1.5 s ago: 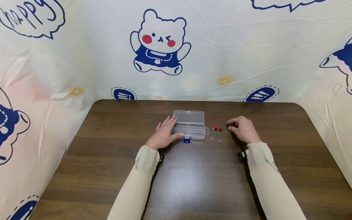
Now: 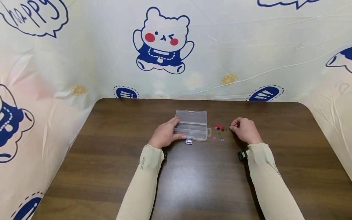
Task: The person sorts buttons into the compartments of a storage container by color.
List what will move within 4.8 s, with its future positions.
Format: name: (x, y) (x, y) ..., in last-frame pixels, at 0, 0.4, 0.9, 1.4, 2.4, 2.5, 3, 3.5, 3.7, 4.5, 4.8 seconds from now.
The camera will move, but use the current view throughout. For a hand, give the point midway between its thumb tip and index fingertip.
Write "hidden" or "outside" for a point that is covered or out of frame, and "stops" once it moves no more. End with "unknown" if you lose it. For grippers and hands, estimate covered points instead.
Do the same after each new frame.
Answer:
black button: (230, 127) (229, 127) (224, 125) (219, 124) (207, 125) (206, 125) (204, 127) stops
right hand: (227, 127) (226, 126) (221, 124) (216, 123) (203, 125) (202, 126) (200, 127) (200, 127) (200, 127) (207, 125) (212, 125)

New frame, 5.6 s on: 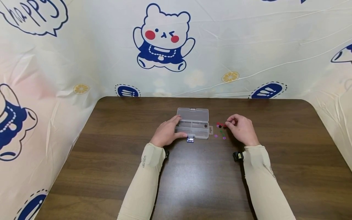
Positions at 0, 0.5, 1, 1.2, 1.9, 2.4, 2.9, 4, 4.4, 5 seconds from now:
black button: (225, 128) (225, 128) (224, 127) (225, 127) (224, 128) (224, 127) (224, 127) (221, 126) (220, 125) (217, 123)
right hand: (223, 122) (221, 127) (220, 128) (221, 127) (221, 129) (220, 129) (220, 128) (217, 127) (216, 126) (213, 124)

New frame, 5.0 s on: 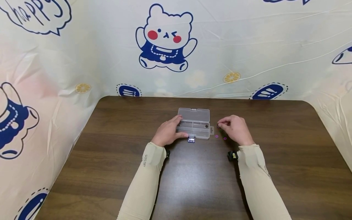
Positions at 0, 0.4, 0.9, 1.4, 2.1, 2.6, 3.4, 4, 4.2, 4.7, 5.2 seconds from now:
black button: (218, 123) (215, 123) (214, 122) (211, 122) (205, 124) (205, 126) stops
right hand: (214, 124) (211, 124) (209, 123) (206, 123) (201, 125) (200, 126) (201, 126) (202, 125) (203, 124) (207, 123) (211, 122)

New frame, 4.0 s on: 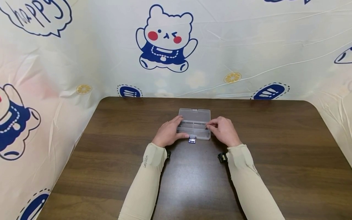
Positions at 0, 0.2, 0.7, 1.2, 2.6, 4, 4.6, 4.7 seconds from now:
right hand: (202, 126) (204, 125) (208, 123) (212, 122) (216, 126) stops

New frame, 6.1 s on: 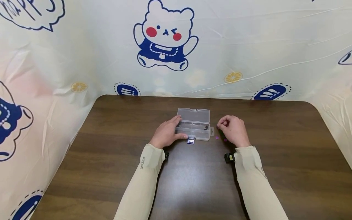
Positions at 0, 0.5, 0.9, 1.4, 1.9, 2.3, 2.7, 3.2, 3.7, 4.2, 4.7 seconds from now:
black button: (218, 124) (213, 122) (210, 121) (205, 124) (203, 126) stops
right hand: (214, 125) (209, 124) (205, 123) (201, 124) (199, 126) (198, 127) (198, 127) (198, 127) (203, 125) (210, 124) (214, 123)

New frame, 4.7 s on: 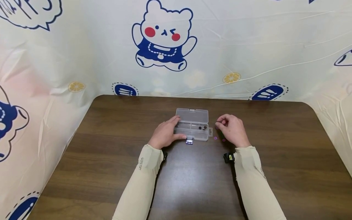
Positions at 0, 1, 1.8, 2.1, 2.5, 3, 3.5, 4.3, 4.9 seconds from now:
right hand: (213, 123) (217, 125) stops

